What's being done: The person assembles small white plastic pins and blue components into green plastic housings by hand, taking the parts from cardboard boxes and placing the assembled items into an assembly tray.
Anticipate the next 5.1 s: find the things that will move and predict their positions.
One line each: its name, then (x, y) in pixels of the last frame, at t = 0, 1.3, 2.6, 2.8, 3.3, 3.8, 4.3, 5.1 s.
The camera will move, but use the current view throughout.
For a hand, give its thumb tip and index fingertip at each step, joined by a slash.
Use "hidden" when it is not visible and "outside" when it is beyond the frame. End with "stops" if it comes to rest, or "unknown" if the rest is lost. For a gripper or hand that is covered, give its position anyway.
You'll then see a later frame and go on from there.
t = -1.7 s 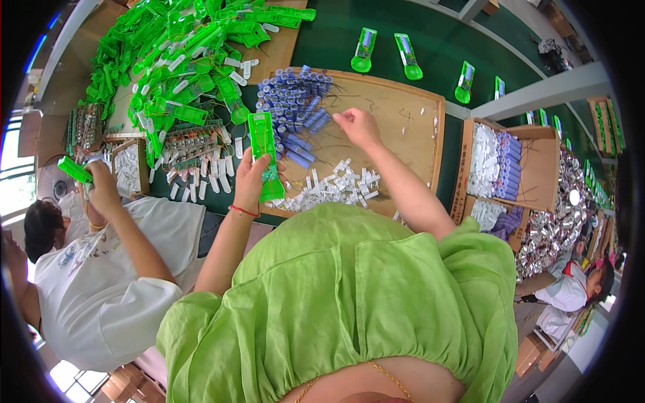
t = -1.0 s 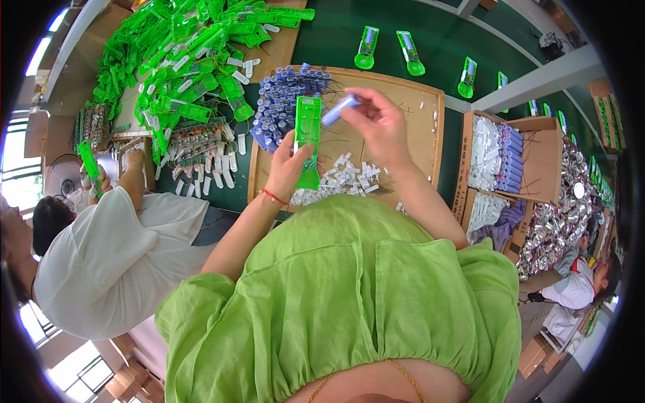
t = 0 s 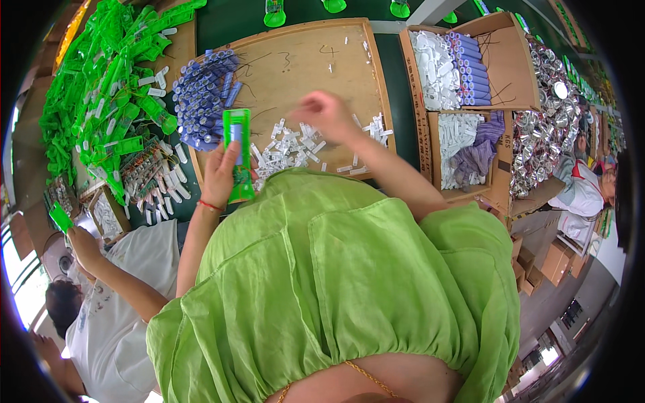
green plastic housing: (239, 153) (236, 141) (257, 10) (271, 23) (246, 13) stops
green plastic housing: hidden hidden (166, 117) (172, 119) (119, 107) (151, 122) (138, 131) (128, 125)
blue cylindrical battery: (236, 137) (233, 120) outside (272, 12) (261, 3) stops
left hand: (238, 145)/(248, 150) (237, 127)/(244, 126) (174, 121)/(158, 124) (178, 120)/(165, 125) (127, 113)/(132, 100) (159, 134)/(166, 119) (178, 142)/(154, 131) (166, 129)/(125, 130)
right hand: (295, 120)/(304, 107) (325, 95)/(323, 90) outside outside (179, 152)/(161, 120) (194, 40)/(197, 41) (175, 83)/(177, 53) (186, 116)/(200, 85)

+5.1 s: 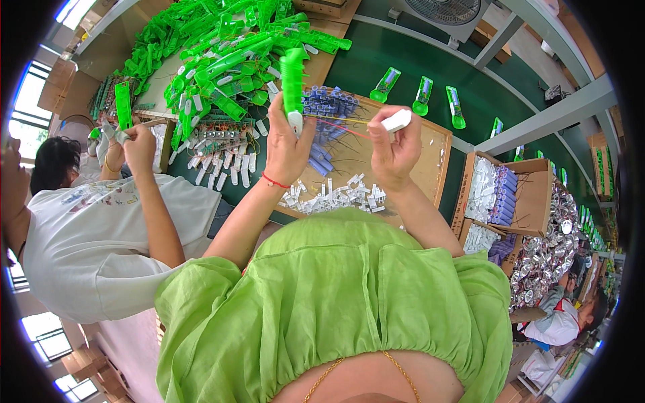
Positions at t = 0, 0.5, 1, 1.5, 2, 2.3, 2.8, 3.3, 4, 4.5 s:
green plastic housing: (292, 91) (324, 116) (348, 150) (351, 148) (329, 126) (290, 143) (299, 138) (345, 142) (343, 166) (309, 153)
blue cylindrical battery: hidden hidden hidden hidden hidden hidden (348, 137) (363, 131) (347, 159) (309, 139)
left hand: (314, 118)/(287, 91) (335, 151)/(325, 123) (345, 182)/(343, 155) (341, 182)/(342, 148) (329, 137)/(327, 119) (296, 151)/(299, 142) (300, 143)/(303, 137) (345, 149)/(348, 139) (340, 159)/(347, 157) (311, 140)/(314, 146)
right hand: (369, 124)/(384, 114) (348, 106)/(356, 80) (356, 108)/(348, 95) (375, 96)/(352, 127) (330, 143)/(340, 149) (328, 162)/(330, 162) (357, 143)/(355, 132) (367, 125)/(374, 118) (351, 144)/(368, 119) (394, 170)/(393, 160)

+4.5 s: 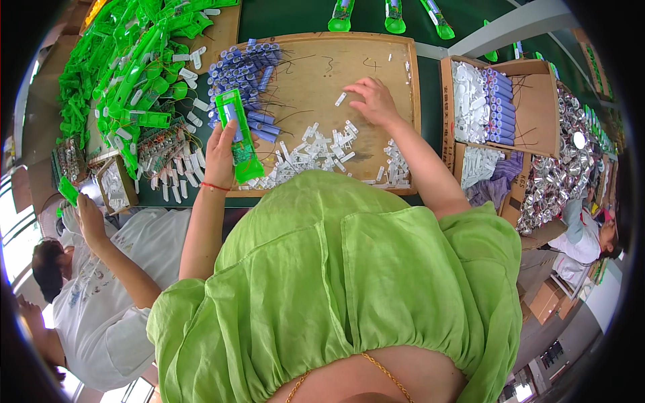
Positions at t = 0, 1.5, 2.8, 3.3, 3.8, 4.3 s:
green plastic housing: (239, 136) (315, 14) (321, 17) stops
green plastic housing: hidden hidden (218, 75) (283, 118) (282, 127) (236, 89)
blue cylindrical battery: (233, 121) outside (223, 13) stops
left hand: (234, 121)/(243, 123) (150, 121)/(149, 118) (225, 90)/(222, 76) (298, 143)/(277, 111) (293, 161)/(276, 145) (279, 144)/(246, 85)
right hand: (355, 104)/(349, 93) outside (307, 44)/(301, 31) (267, 66)/(266, 28) (271, 69)/(277, 84) (276, 34)/(275, 57)

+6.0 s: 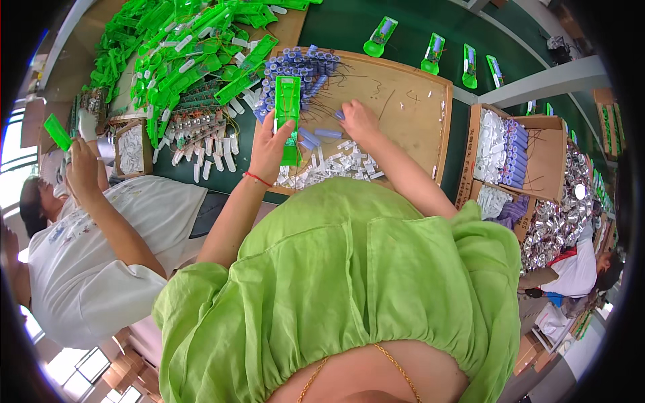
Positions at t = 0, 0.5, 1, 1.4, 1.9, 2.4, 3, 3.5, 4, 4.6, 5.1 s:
green plastic housing: (287, 119) (316, 121) (310, 158) (256, 124) (268, 129) (272, 139) (326, 136) (335, 111) (333, 114) (377, 37) (379, 37)
blue cylindrical battery: (341, 116) (326, 99) (312, 139) (252, 107) (263, 112) (269, 124) (329, 120) (337, 101) (339, 97) (382, 24) (383, 29)
small white plastic pin: hidden hidden hidden hidden hidden (390, 140) (374, 117) (355, 89) (341, 78) (384, 13) hidden
left hand: (291, 124)/(288, 111) (321, 130)/(317, 105) (302, 144)/(315, 148) (238, 111)/(260, 115) (257, 116)/(269, 119) (265, 126)/(273, 128) (328, 130)/(332, 130) (339, 117)/(339, 109) (342, 118)/(336, 111) (238, 109)/(226, 97) (230, 110)/(223, 102)
right hand: (348, 118)/(350, 112) (332, 133)/(319, 120) (350, 154)/(342, 138) (389, 146)/(383, 140) (383, 157)/(379, 148) (393, 139)/(393, 137) (385, 125)/(380, 115) (368, 94)/(369, 89) (351, 78)/(355, 75) (389, 11)/(391, 11) (344, 48)/(347, 41)

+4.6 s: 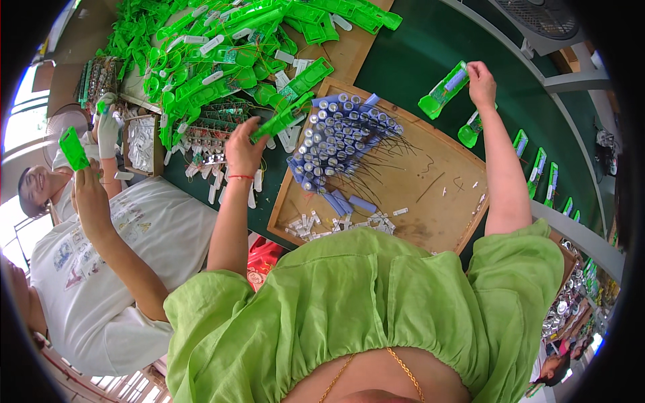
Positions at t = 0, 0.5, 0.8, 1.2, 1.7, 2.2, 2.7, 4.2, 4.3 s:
green plastic housing: (444, 90) (457, 121) stops
green plastic housing: (282, 118) (273, 126) (271, 189) (298, 227) (285, 208) (335, 209) (361, 256) (305, 198) (309, 200)
blue cylindrical battery: (456, 80) (466, 112) stops
left hand: (269, 139)/(258, 120) (262, 145)/(254, 132) (255, 181)/(253, 162) (294, 232)/(314, 212) (291, 218)/(293, 197) (344, 243)/(336, 212) (354, 267)/(353, 241) (309, 205)/(309, 190) (312, 207)/(314, 192)
right hand: (470, 67)/(470, 67) (416, 123)/(421, 113) (311, 222)/(321, 169) (309, 282)/(298, 245) (392, 271)/(386, 261) (394, 268)/(403, 259) (391, 268)/(385, 200) (364, 202)/(368, 196) (364, 199)/(367, 193)

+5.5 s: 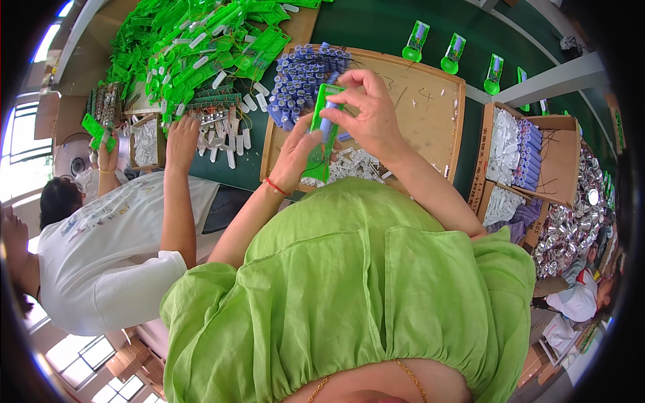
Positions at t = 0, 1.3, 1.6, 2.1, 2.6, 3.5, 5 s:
green plastic housing: (322, 133) (332, 131) (337, 137) (339, 119) (351, 55) (367, 24) (367, 24)
green plastic housing: hidden hidden hidden hidden hidden (217, 40) (335, 101)
blue cylindrical battery: (328, 118) (334, 117) (342, 121) (343, 108) (358, 43) (371, 14) (371, 14)
small white plastic pin: hidden (367, 92) (342, 99) (351, 92) hidden hidden hidden
left hand: (324, 137)/(328, 115) (336, 125)/(335, 123) (345, 132)/(342, 127) (347, 114)/(348, 113) (318, 44)/(312, 40) (224, 38)/(233, 36) (344, 133)/(328, 119)
right hand: (329, 115)/(336, 100) (376, 98)/(373, 96) (352, 103)/(354, 101) (356, 93)/(357, 92) (372, 27)/(371, 29) (283, 87)/(277, 38) (343, 64)/(341, 54)

